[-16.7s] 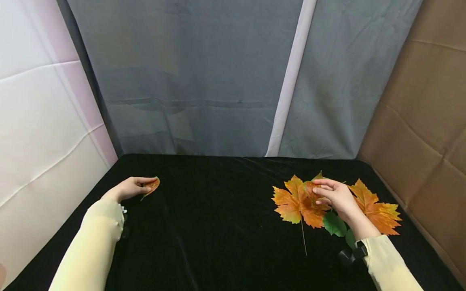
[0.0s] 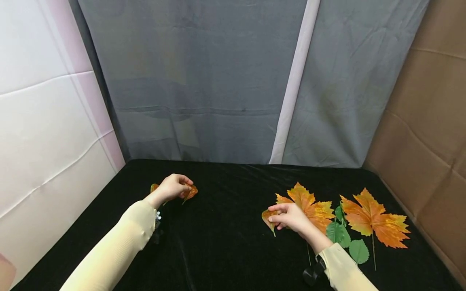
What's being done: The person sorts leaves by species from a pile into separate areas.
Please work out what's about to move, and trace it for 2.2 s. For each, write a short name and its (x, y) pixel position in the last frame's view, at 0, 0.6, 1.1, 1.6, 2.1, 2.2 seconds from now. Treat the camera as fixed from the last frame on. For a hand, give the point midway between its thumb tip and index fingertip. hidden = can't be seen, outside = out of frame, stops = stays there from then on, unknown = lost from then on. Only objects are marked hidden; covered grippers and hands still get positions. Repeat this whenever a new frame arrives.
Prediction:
small orange pointed leaf: (269, 218) (269, 218) (269, 218) (270, 217) (248, 196) (241, 191)
right hand: (258, 213) (258, 213) (259, 214) (259, 213) (237, 191) (231, 187)

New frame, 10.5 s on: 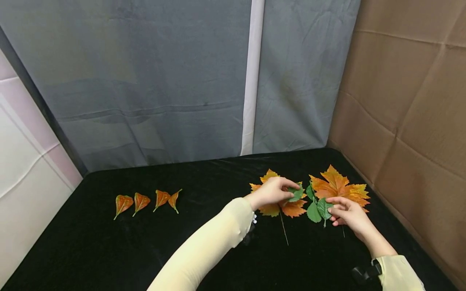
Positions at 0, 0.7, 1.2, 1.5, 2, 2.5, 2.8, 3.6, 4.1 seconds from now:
green oval leaf: (296, 193) (288, 194) (281, 193) (277, 193) (249, 192) (179, 198) (141, 207) (107, 236) (105, 240)
green oval leaf: (325, 209) (321, 207) (315, 207) (302, 217) (295, 226) stops
left hand: (286, 191) (279, 191) (273, 191) (268, 192) (240, 191) (170, 198) (132, 207) (99, 233) (99, 238)
right hand: (316, 204) (313, 202) (305, 202) (292, 212) (285, 222) stops

